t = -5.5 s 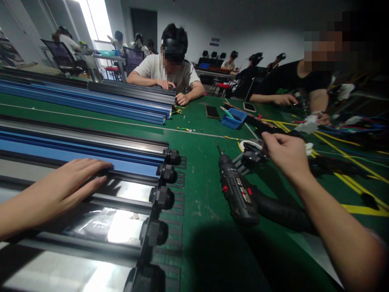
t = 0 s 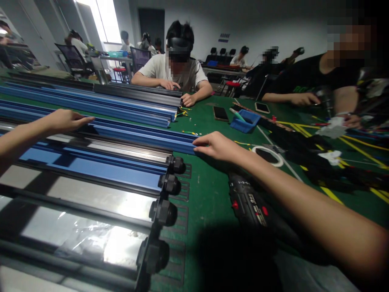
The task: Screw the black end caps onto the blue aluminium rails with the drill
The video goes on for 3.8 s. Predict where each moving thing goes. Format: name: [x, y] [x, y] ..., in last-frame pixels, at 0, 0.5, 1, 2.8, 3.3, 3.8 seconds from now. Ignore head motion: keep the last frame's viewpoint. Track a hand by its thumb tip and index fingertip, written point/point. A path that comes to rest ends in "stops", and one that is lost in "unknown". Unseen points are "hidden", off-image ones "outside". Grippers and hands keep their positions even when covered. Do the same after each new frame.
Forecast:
blue aluminium rail: [102, 130] [92, 127] [92, 126] [93, 129] [89, 129] [94, 130]
left hand: [92, 121]/[84, 120] [84, 115]/[76, 124] [82, 115]/[74, 126] unknown
right hand: [196, 150]/[192, 150] [173, 144]/[171, 144] [162, 142]/[173, 151] [163, 131]/[154, 147] [163, 130]/[154, 147] [179, 123]/[179, 132]

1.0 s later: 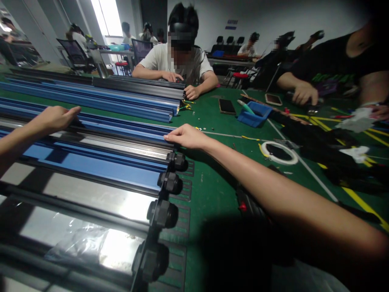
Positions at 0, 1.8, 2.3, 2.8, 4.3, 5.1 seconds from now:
blue aluminium rail: [89, 122] [86, 124] [86, 124] [94, 126] stops
right hand: [162, 138]/[174, 148] [162, 125]/[154, 143] [163, 125]/[154, 143] [180, 117]/[180, 126] [242, 140]/[238, 141] [233, 141]/[229, 141]

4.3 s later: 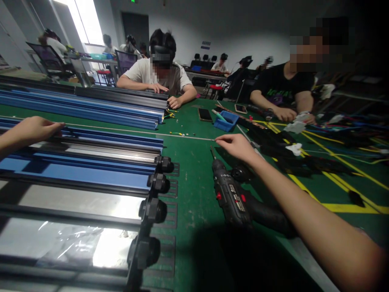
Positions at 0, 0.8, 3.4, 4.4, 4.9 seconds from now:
black end cap: [241, 174] [241, 174] [241, 150] [234, 148] [204, 141]
right hand: [217, 143]/[214, 144] [210, 144]/[208, 144] [239, 152]/[244, 143] [227, 150]/[227, 142] [203, 139]/[196, 133]

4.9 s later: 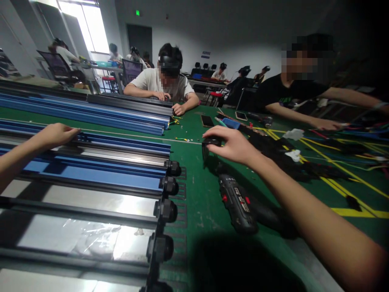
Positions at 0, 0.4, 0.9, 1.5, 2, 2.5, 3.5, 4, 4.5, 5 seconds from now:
black end cap: [210, 147] [183, 150] [184, 152] [184, 152] [176, 153] [177, 152] [179, 154] [177, 154] stops
left hand: [83, 133]/[76, 139] [83, 132]/[75, 139] [82, 132]/[74, 138] [81, 133]/[74, 139] [82, 133]/[74, 139] [108, 118]/[102, 127] [178, 146]/[171, 151] [175, 145]/[169, 151] [166, 136]/[160, 144] [165, 140]/[157, 147]
right hand: [210, 145]/[204, 140] [183, 154]/[174, 152] [183, 155]/[174, 151] [183, 159]/[181, 150] [174, 160]/[173, 153] [173, 160]/[173, 153] [225, 132]/[225, 136] [259, 178]/[251, 168] [248, 209]/[233, 184] [251, 206]/[235, 185]

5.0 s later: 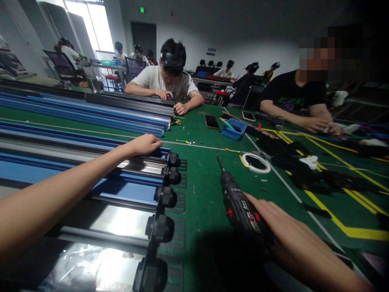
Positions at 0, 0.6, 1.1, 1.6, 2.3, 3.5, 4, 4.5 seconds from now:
black cordless drill: [250, 222] [264, 169] [240, 174] stops
left hand: [164, 143]/[155, 150] [164, 143]/[155, 152] [164, 152]/[168, 148] [163, 145]/[170, 146] [160, 132]/[164, 132] [174, 153]/[177, 152] stops
right hand: [261, 224]/[242, 197] [261, 173]/[244, 161] [246, 169]/[225, 166] [245, 169]/[224, 166] [243, 167]/[224, 166] [241, 171]/[221, 165] [240, 174]/[219, 167] [239, 174]/[222, 165]

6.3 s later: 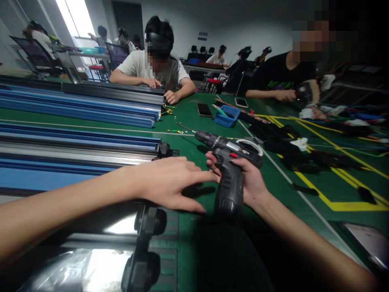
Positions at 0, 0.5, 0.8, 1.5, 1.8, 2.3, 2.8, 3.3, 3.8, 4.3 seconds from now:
black cordless drill: [229, 161] [232, 156] [226, 162] [219, 155] [218, 155] [219, 157] [219, 166] [216, 168] stops
left hand: [205, 210]/[215, 182] [249, 238]/[234, 217] [235, 255]/[233, 226] [217, 207]/[206, 192] [219, 211]/[208, 193] [232, 209]/[215, 194] [207, 173]/[208, 171] [207, 221]/[210, 196] [213, 227]/[209, 203] [199, 201]/[191, 200]
right hand: [229, 161]/[213, 152] [240, 149]/[217, 145] [231, 163]/[206, 151] [279, 142]/[278, 132] [205, 146]/[218, 143] [209, 145]/[218, 148] [207, 153]/[216, 150] [205, 155]/[215, 157] [202, 156]/[211, 155] [204, 152]/[212, 151]

